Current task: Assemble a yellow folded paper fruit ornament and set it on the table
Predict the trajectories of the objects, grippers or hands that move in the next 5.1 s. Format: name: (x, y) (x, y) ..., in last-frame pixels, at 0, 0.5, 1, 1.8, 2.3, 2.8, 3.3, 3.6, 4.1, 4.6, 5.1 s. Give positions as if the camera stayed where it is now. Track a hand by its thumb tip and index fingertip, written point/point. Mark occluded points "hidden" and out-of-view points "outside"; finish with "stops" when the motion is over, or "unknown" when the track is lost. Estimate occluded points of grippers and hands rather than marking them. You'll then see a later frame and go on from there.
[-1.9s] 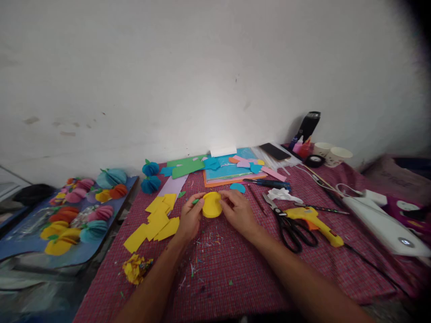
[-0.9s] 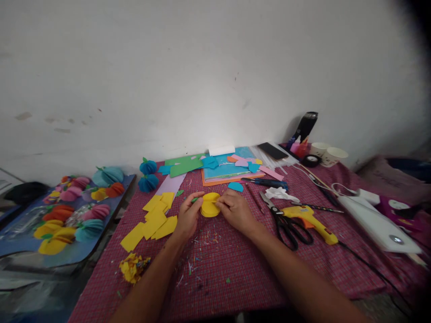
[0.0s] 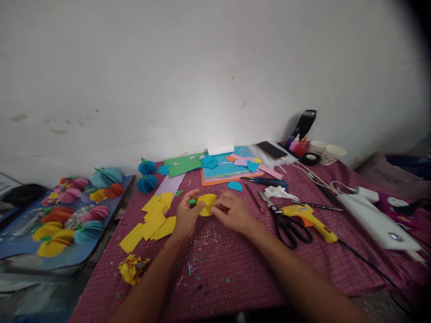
left hand: (205, 202)/(198, 191) (206, 203)/(200, 191) (203, 202)/(193, 187) (206, 203)/(204, 197) (205, 203)/(204, 199) (206, 203)/(205, 199) (205, 200)/(206, 201) (206, 201)/(207, 201) stops
right hand: (214, 208)/(215, 210) (212, 201)/(214, 205) (214, 200)/(217, 199) (217, 204)/(217, 201) (219, 206)/(215, 203) (216, 202)/(213, 200) (217, 199)/(216, 204) stops

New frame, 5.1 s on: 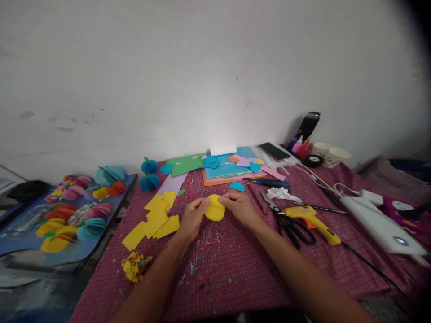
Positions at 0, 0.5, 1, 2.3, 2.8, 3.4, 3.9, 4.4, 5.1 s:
yellow folded paper fruit ornament with green stem: (215, 207) (214, 206) (213, 204) (211, 199) (213, 198) (213, 198) (216, 201) stops
left hand: (210, 200)/(213, 200) (211, 203)/(213, 200) (211, 202)/(211, 201) (204, 199)/(204, 194) (206, 200)/(206, 195) (208, 202)/(202, 187) (210, 204)/(207, 191) (209, 203)/(207, 192) (207, 204)/(210, 197)

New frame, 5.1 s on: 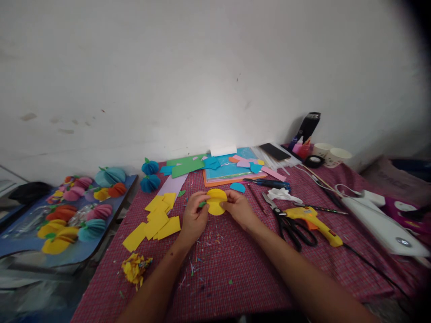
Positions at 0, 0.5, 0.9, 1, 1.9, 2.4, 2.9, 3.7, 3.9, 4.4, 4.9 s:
right hand: (221, 205)/(220, 198) (220, 205)/(220, 198) (224, 197)/(218, 196) (225, 194)/(218, 196) (224, 202)/(219, 197) (222, 197)/(219, 198) (222, 196)/(217, 197) (218, 206)/(211, 199) (218, 204)/(215, 198) (218, 205)/(219, 205) (218, 205)/(219, 205)

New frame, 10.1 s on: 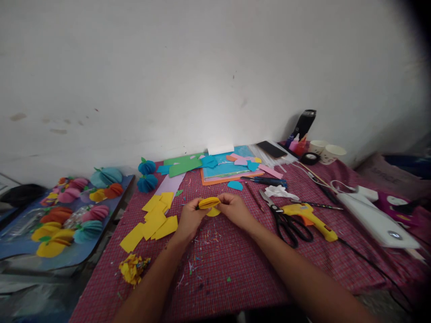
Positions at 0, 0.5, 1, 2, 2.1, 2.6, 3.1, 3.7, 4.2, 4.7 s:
left hand: (212, 208)/(210, 202) (212, 207)/(209, 198) (205, 198)/(204, 198) (213, 208)/(209, 197) (211, 205)/(208, 196) (207, 203)/(207, 195) (207, 201)/(208, 195) (205, 200)/(199, 195) (206, 202)/(203, 203) (204, 202)/(203, 206)
right hand: (215, 205)/(214, 205) (217, 204)/(214, 203) (220, 194)/(216, 198) (216, 202)/(218, 204) stops

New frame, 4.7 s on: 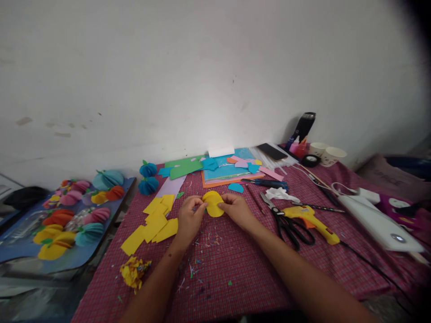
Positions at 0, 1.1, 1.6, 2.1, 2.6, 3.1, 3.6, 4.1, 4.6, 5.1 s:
left hand: (205, 204)/(204, 208) (211, 209)/(213, 209) (209, 207)/(212, 209) (211, 208)/(213, 210) (213, 210)/(216, 209) (212, 208)/(207, 197) (212, 208)/(213, 204) stops
right hand: (219, 205)/(218, 205) (220, 202)/(219, 200) (223, 199)/(224, 196) (220, 198)/(222, 204) (219, 199)/(223, 204) (217, 202)/(220, 208) stops

